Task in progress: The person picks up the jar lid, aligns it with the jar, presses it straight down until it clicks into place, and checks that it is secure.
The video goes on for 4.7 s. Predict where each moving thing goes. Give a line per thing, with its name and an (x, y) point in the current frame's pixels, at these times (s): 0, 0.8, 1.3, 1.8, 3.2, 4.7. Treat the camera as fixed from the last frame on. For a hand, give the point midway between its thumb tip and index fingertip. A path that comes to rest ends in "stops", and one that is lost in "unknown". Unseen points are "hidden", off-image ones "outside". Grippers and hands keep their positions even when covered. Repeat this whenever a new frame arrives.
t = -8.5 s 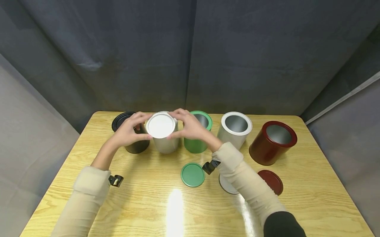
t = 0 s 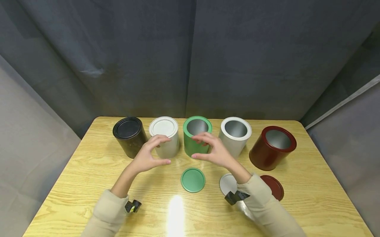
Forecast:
left hand: (177, 150) (183, 160) (184, 165) (184, 168) (191, 176) (194, 176)
right hand: (197, 147) (204, 158) (206, 165) (207, 169) (206, 175) (204, 176)

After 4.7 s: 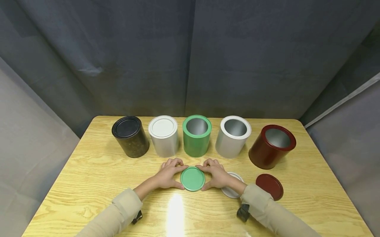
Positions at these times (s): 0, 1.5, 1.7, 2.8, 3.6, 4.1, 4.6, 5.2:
green jar lid: (192, 178) (194, 176) (194, 175) (195, 171) (197, 163) (197, 154) (197, 147) (198, 137)
left hand: (193, 175) (192, 173) (192, 172) (193, 167) (193, 160) (192, 152) (193, 146) (193, 136)
right hand: (204, 176) (205, 173) (205, 172) (207, 168) (209, 161) (209, 153) (210, 147) (210, 136)

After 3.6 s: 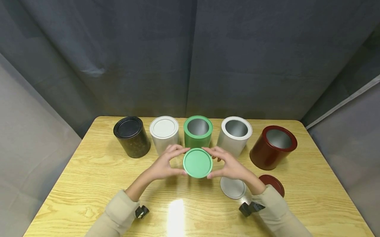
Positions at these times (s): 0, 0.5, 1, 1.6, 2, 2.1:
green jar lid: (198, 163) (198, 155) (198, 148) (199, 137) (200, 131) (200, 131)
left hand: (194, 160) (193, 152) (194, 146) (194, 136) (196, 130) (196, 129)
right hand: (209, 161) (210, 154) (211, 147) (211, 137) (212, 132) (212, 131)

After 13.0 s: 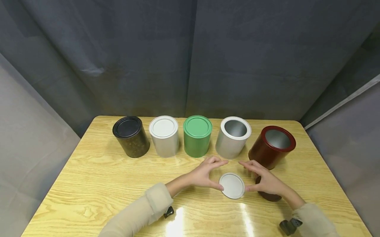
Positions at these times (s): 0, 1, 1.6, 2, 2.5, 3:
right hand: (246, 173) (241, 182) stops

